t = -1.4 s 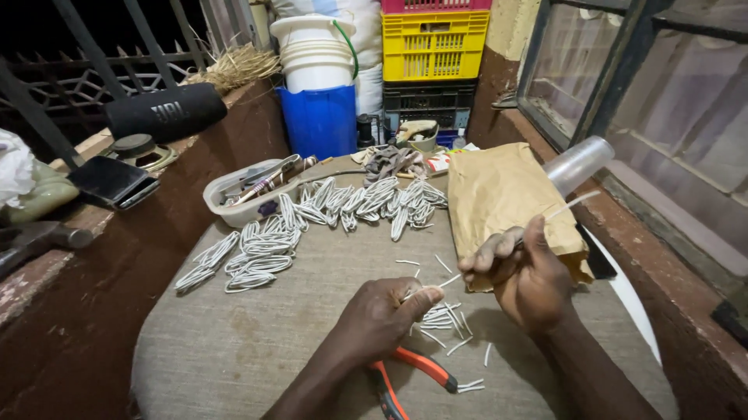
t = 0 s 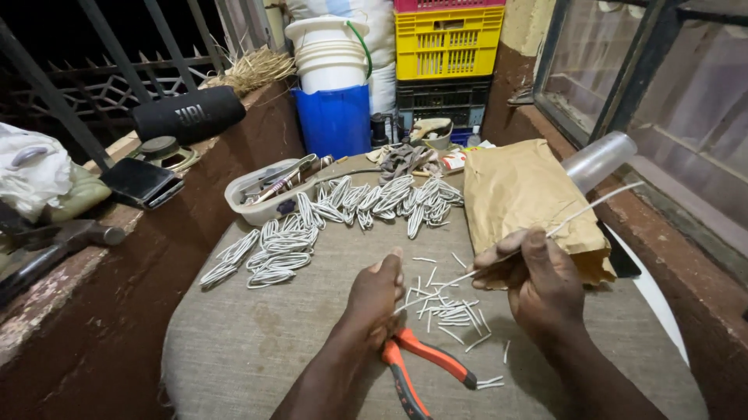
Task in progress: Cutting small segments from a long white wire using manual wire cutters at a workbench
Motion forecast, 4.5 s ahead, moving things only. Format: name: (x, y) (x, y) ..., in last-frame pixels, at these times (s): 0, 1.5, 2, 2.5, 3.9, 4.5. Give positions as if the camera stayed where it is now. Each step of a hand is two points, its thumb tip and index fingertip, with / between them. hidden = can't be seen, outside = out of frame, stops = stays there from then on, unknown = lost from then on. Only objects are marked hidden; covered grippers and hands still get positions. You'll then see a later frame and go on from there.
long white wire: (491, 264) (545, 284) (516, 262) (506, 250) (393, 268) (397, 245)
orange-handled wire cutters: (411, 356) (411, 356) (411, 356) (411, 356) (412, 354) (452, 275)
left hand: (400, 253)/(405, 283) (506, 372)/(468, 348) (460, 293)/(427, 297) (435, 280)/(406, 282) (408, 267)/(403, 257) (396, 248)/(397, 246)
right hand: (543, 231)/(505, 247) (590, 209)/(556, 227) (608, 211)/(568, 224) (588, 211)/(548, 231) (446, 358)/(458, 346) (468, 305)/(445, 294)

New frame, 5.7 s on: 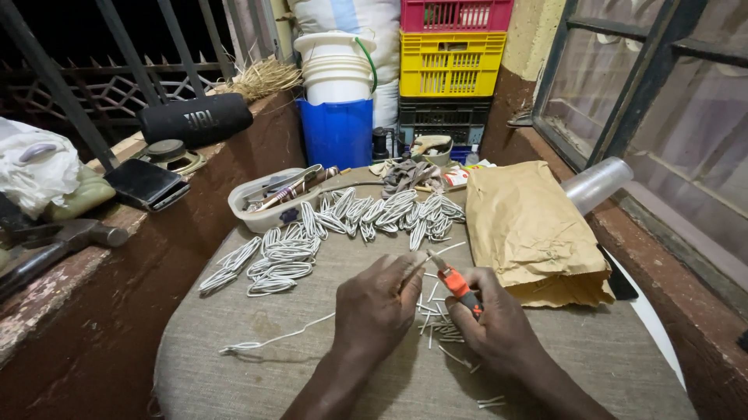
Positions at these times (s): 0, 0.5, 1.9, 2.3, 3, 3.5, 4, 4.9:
long white wire: (415, 266) (419, 268) (422, 266) (429, 276) (433, 279) (434, 279) (423, 268) (439, 284)
orange-handled wire cutters: (456, 283) (466, 286) (457, 300) (460, 296) (459, 294) (467, 295) (470, 294) (464, 300)
left hand: (418, 272)/(419, 253) (415, 277)/(418, 266) (416, 275)/(422, 265) (426, 283)/(423, 284) (429, 290)/(433, 280) (426, 287)/(430, 286) (411, 283)/(422, 268) (435, 293)/(428, 303)
right hand: (450, 303)/(461, 297) (450, 300)/(465, 290) (451, 317)/(433, 282) (441, 301)/(448, 301) (435, 305)/(436, 290) (443, 304)/(449, 335) (449, 299)/(455, 297) (458, 313)/(452, 307)

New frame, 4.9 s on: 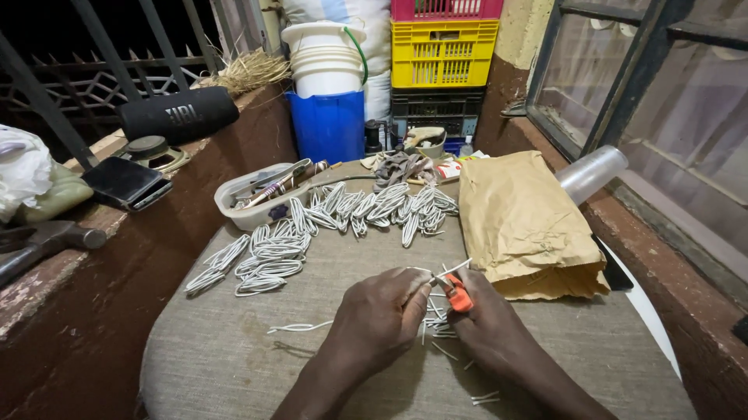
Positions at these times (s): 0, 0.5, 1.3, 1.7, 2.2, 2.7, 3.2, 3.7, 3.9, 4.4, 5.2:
long white wire: (430, 279) (417, 271) (414, 261) (414, 271) (409, 263) (423, 272) (424, 271) (420, 270) (417, 271) (418, 271) (423, 281)
orange-handled wire cutters: (457, 295) (448, 293) (462, 275) (460, 282) (445, 297) (450, 289) (454, 288) (466, 280) (462, 290) (448, 301) (449, 302)
left hand: (426, 289)/(420, 299) (412, 280)/(415, 273) (401, 277)/(411, 259) (403, 282)/(423, 277) (397, 273)/(412, 275) (421, 281)/(421, 275) (418, 283)/(422, 279) (408, 286)/(424, 280) (406, 285)/(427, 286) (410, 282)/(412, 290) (414, 293)/(417, 279)
right hand: (451, 308)/(446, 302) (432, 308)/(441, 274) (441, 286)/(461, 325) (442, 290)/(430, 317) (432, 325)/(420, 330) (430, 307)/(423, 295) (432, 300)/(431, 309) (444, 286)/(450, 329) (452, 304)/(439, 331) (430, 322)/(422, 313) (424, 313)/(434, 329)

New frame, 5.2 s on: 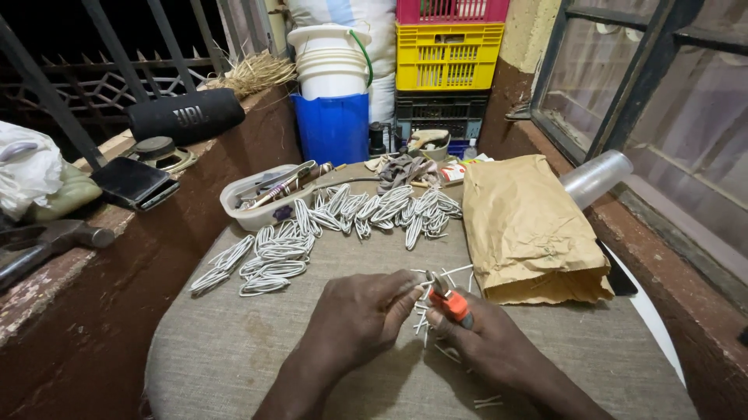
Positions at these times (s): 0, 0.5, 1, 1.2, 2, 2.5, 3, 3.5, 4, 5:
long white wire: (425, 282) (426, 278) (411, 270) (416, 269) (422, 276) (428, 287) (421, 282) (419, 280) (419, 277) (402, 275)
orange-handled wire cutters: (451, 303) (455, 298) (455, 293) (466, 292) (452, 304) (451, 303) (444, 299) (444, 297) (454, 288) (430, 325)
left hand: (416, 294)/(420, 280) (418, 290)/(420, 282) (399, 285)/(401, 292) (411, 283)/(405, 292) (416, 287)/(414, 296) (425, 296)/(414, 304) (417, 289)/(424, 289) (417, 287)/(430, 292) (411, 286)/(393, 307) (397, 281)/(406, 280)
right hand: (426, 314)/(437, 330) (428, 305)/(449, 321) (432, 320)/(441, 316) (443, 309)/(431, 311) (437, 331)/(431, 327) (444, 320)/(440, 305) (427, 318)/(423, 310) (427, 314)/(436, 317) (431, 302)/(439, 298) (425, 348)/(426, 390)

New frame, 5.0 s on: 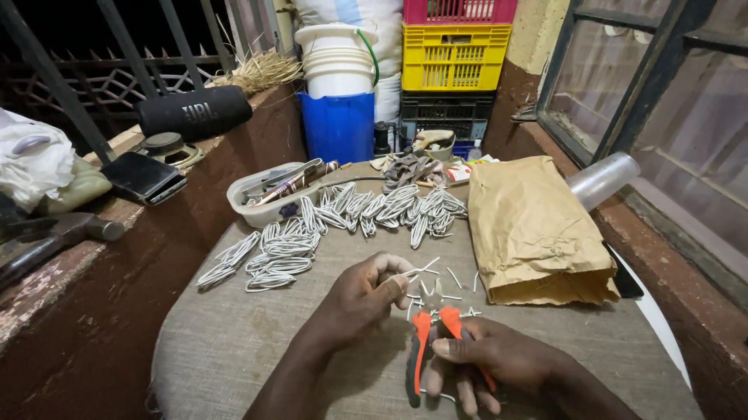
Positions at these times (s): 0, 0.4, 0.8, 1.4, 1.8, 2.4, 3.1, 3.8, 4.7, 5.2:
long white wire: (409, 274) (407, 270) (394, 275) (420, 282) (422, 278) (427, 259) (432, 268) (452, 270) (472, 276) (477, 284)
orange-handled wire cutters: (437, 324) (430, 330) (432, 354) (440, 360) stops
left hand: (405, 280)/(413, 279) (402, 272)/(408, 275) (404, 276)/(405, 283) (430, 287)/(434, 283) (423, 276)/(439, 281) (415, 286)/(431, 268) (422, 273)/(430, 251) (430, 292)/(425, 271) (449, 306)/(455, 294) (454, 309)/(458, 304)
right hand: (432, 348)/(432, 389) (436, 329)/(432, 363) (427, 354)/(478, 365) (437, 309)/(442, 329) (437, 305)/(459, 324) (459, 290)/(460, 307) (453, 297)/(479, 337) (487, 272)/(488, 312) (520, 248)/(483, 281) (530, 250)/(492, 269)

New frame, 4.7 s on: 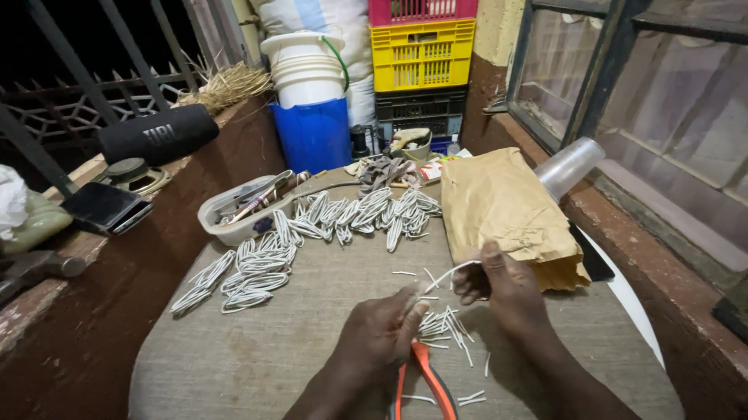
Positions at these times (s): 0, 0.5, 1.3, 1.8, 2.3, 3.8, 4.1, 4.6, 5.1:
long white wire: (444, 275) (449, 283) (443, 286) (440, 291) (444, 302) (482, 299) (498, 324) (501, 312) (486, 290)
left hand: (423, 309)/(429, 295) (428, 311)/(432, 306) (416, 312)/(430, 318) (416, 313)/(408, 329) (427, 321)/(422, 326) (411, 333)/(439, 284) (459, 356)/(457, 354) (464, 355)/(459, 351) (449, 321)/(448, 314)
right hand: (487, 244)/(457, 279) (497, 245)/(464, 266) (473, 258)/(449, 255) (469, 257)/(442, 265) (470, 262)/(449, 248) (519, 229)/(503, 268) (517, 233)/(506, 276) (546, 229)/(526, 263) (559, 230)/(528, 259)

